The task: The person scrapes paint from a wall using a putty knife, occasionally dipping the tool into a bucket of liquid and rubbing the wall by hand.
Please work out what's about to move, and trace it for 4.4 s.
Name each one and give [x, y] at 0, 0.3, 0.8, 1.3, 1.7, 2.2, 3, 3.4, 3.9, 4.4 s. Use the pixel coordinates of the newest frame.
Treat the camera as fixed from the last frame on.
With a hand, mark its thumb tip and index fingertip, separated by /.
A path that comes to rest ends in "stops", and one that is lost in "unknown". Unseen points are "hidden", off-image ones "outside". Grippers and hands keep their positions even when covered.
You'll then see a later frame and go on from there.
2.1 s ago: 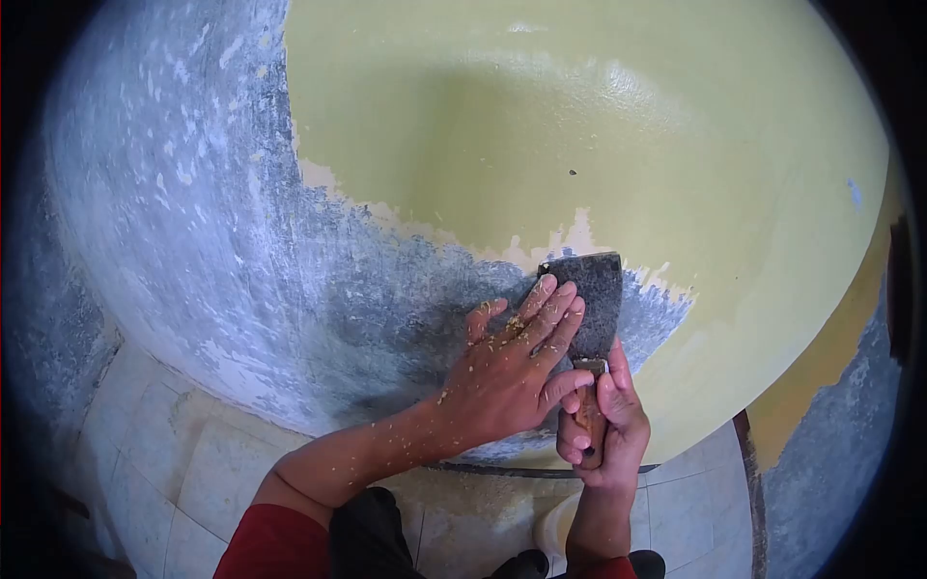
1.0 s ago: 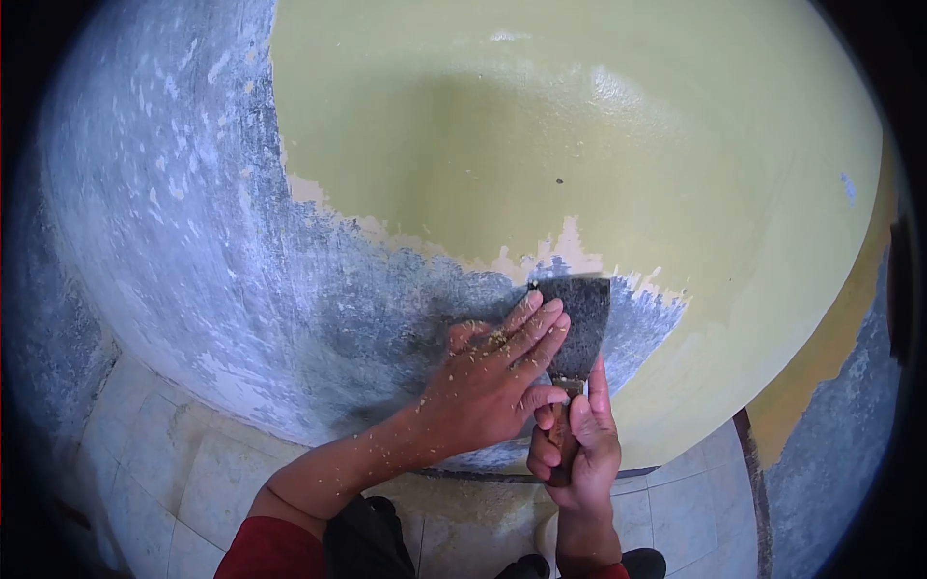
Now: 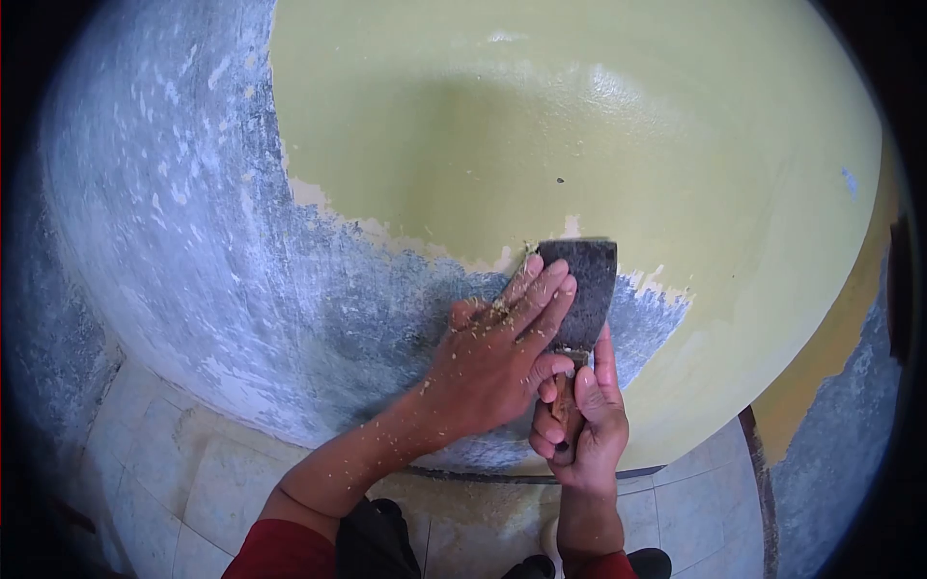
wooden-handled putty knife: [578, 334] [574, 339] [559, 367] [554, 373] [550, 368] [555, 357] [560, 369] [566, 360] stops
left hand: [558, 360]/[569, 283] [554, 365]/[566, 289] [548, 388]/[555, 320] [544, 400]/[549, 322] [554, 493]/[536, 368] [558, 483]/[546, 358] [545, 488]/[547, 364] [557, 488]/[556, 357] [560, 490]/[552, 364] [573, 495]/[556, 358]
right hand: [590, 371]/[595, 325] [584, 374]/[588, 330] [574, 393]/[565, 352] [560, 404]/[557, 360] [571, 397]/[546, 353] [575, 385]/[561, 341] [578, 397]/[562, 357] [588, 383]/[556, 363] [585, 387]/[559, 360] [596, 376]/[566, 354]

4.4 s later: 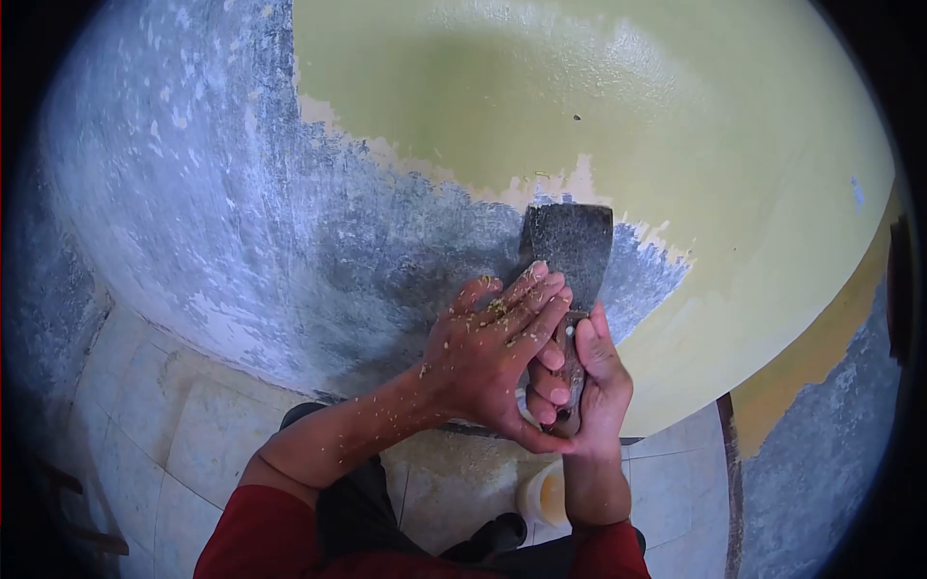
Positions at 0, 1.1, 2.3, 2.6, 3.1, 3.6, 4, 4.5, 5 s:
wooden-handled putty knife: [572, 300] [566, 295] [558, 287] [560, 284] [560, 284] [565, 280] [568, 293] [571, 255] [542, 310]
left hand: [565, 444]/[558, 295] [561, 439]/[556, 289] [550, 427]/[543, 280] [552, 436]/[546, 284] [551, 438]/[547, 284] [557, 432]/[555, 284] [559, 437]/[553, 290] [559, 413]/[554, 245] [531, 437]/[528, 300]
right hand: [598, 319]/[568, 294] [587, 319]/[567, 281] [577, 303]/[566, 257] [578, 310]/[569, 263] [580, 310]/[571, 264] [587, 307]/[579, 260] [588, 319]/[578, 276] [592, 285]/[579, 244] [562, 330]/[557, 285]

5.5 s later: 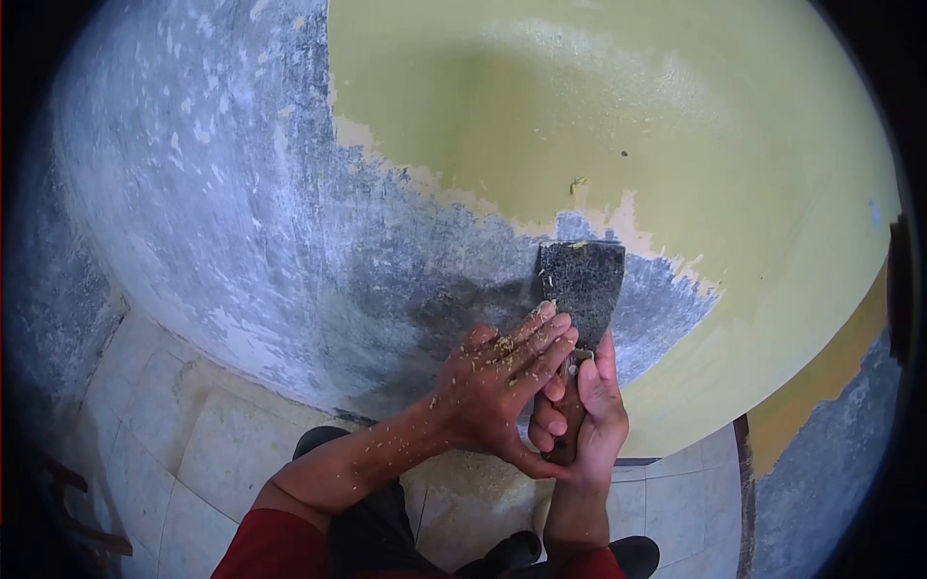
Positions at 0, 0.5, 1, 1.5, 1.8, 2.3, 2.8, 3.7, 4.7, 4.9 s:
wooden-handled putty knife: [581, 336] [581, 332] [586, 326] [585, 296] [583, 348] [565, 331] [569, 326] [570, 316] [550, 327] [541, 325]
left hand: [564, 458]/[566, 327] [563, 469]/[566, 333] [569, 460]/[570, 326] [567, 439]/[569, 294] [554, 475]/[566, 344] [552, 465]/[550, 325] [560, 458]/[557, 324] [551, 449]/[555, 318] [528, 454]/[527, 312] [525, 459]/[523, 308]
right hand: [597, 353]/[591, 306] [606, 358]/[592, 317] [606, 354]/[597, 313] [602, 323]/[601, 277] [600, 371]/[581, 341] [592, 353]/[567, 322] [591, 349]/[572, 314] [588, 340]/[574, 298] [565, 362]/[528, 354] [564, 357]/[527, 342]

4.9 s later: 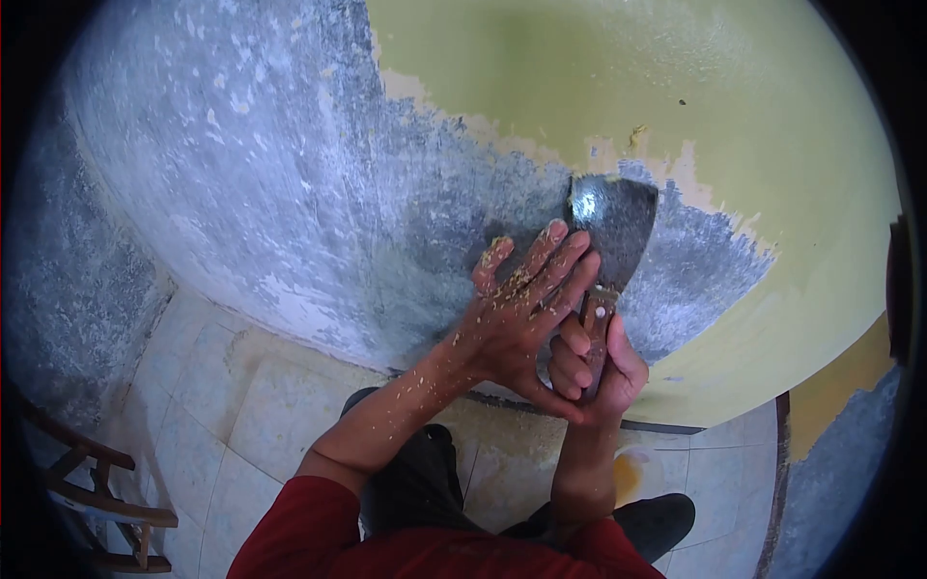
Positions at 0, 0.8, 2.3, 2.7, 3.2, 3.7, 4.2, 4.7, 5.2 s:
wooden-handled putty knife: [604, 278] [617, 282] [638, 264] [630, 278] [621, 276] [617, 261] [618, 270] [622, 273] [609, 274]
left hand: [583, 418]/[586, 259] [587, 430]/[606, 257] [609, 412]/[621, 248] [609, 426]/[618, 252] [592, 433]/[611, 246] [588, 406]/[600, 232] [591, 418]/[607, 243] [588, 416]/[608, 241] [579, 423]/[593, 248]
right hand: [626, 312]/[589, 295] [644, 315]/[607, 287] [657, 303]/[634, 265] [657, 313]/[631, 275] [650, 311]/[618, 268] [634, 296]/[613, 252] [642, 309]/[620, 265] [649, 299]/[622, 255] [632, 313]/[607, 269]

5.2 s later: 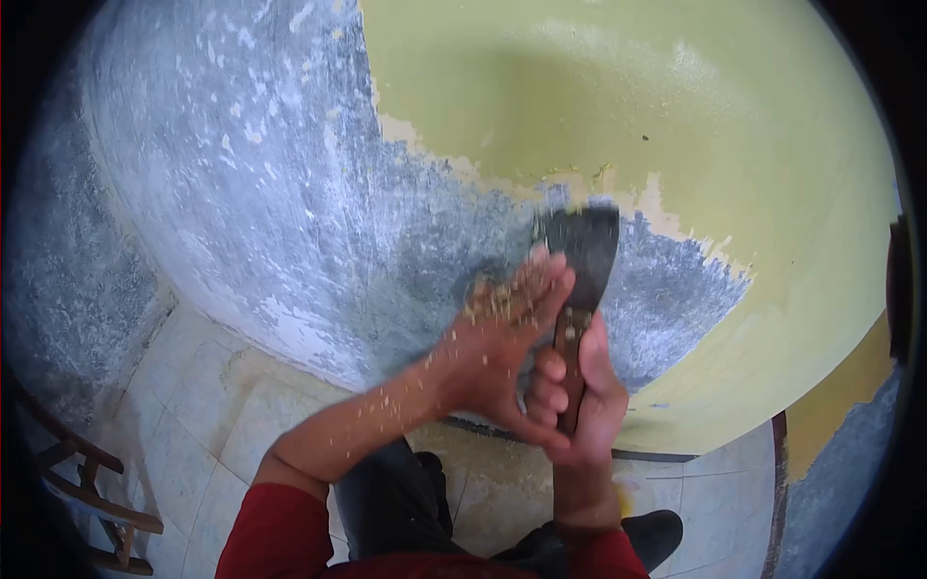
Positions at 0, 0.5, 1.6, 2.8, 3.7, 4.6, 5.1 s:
wooden-handled putty knife: [578, 300] [575, 279] [556, 282] [614, 400] [607, 317] stops
left hand: [552, 438]/[563, 276] [549, 418]/[558, 251] [537, 413]/[542, 257] [620, 404]/[613, 400] [614, 361]/[598, 276] [613, 359]/[603, 271] [606, 361]/[603, 265]
right hand: [599, 334]/[577, 295] [593, 313]/[576, 271] [576, 315]/[560, 277] [597, 439]/[620, 413] [632, 366]/[609, 308] [629, 357]/[629, 304] [617, 361]/[625, 307]

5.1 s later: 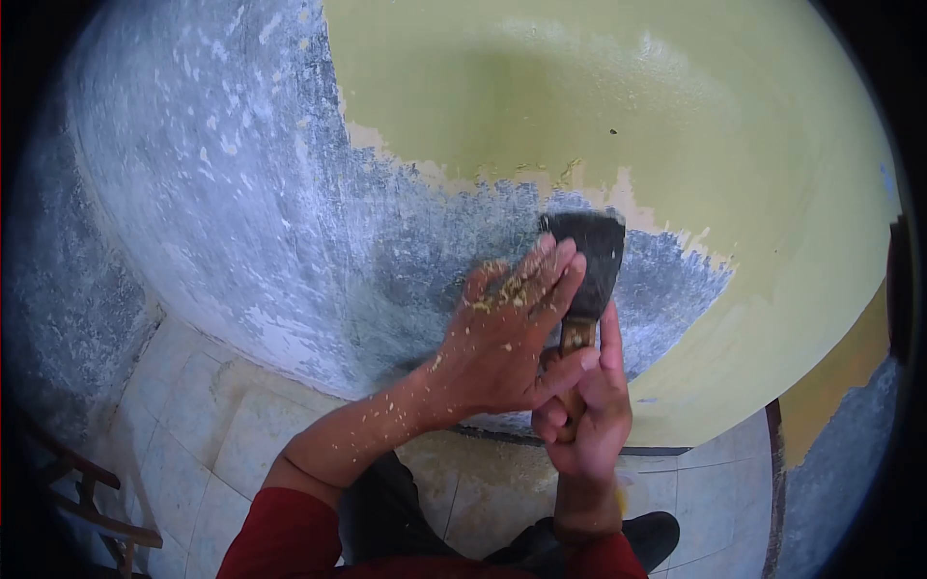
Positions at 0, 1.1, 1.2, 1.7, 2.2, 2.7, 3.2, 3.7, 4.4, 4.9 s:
wooden-handled putty knife: [582, 310] [583, 292] [579, 308] [578, 301] [579, 284] [559, 296] [510, 339] [518, 303] [521, 270] [526, 301]
left hand: [581, 359]/[574, 263] [577, 333]/[576, 235] [570, 340]/[571, 244] [583, 345]/[570, 247] [591, 318]/[582, 219] [574, 322]/[557, 227] [534, 360]/[494, 283] [529, 313]/[498, 253] [542, 282]/[513, 231] [554, 305]/[516, 249]
right hand: [592, 360]/[601, 304] [597, 336]/[606, 286] [586, 355]/[598, 295] [582, 353]/[597, 300] [581, 329]/[601, 275] [566, 333]/[583, 288] [535, 371]/[506, 344] [545, 342]/[543, 311] [541, 334]/[545, 276] [556, 346]/[553, 296]

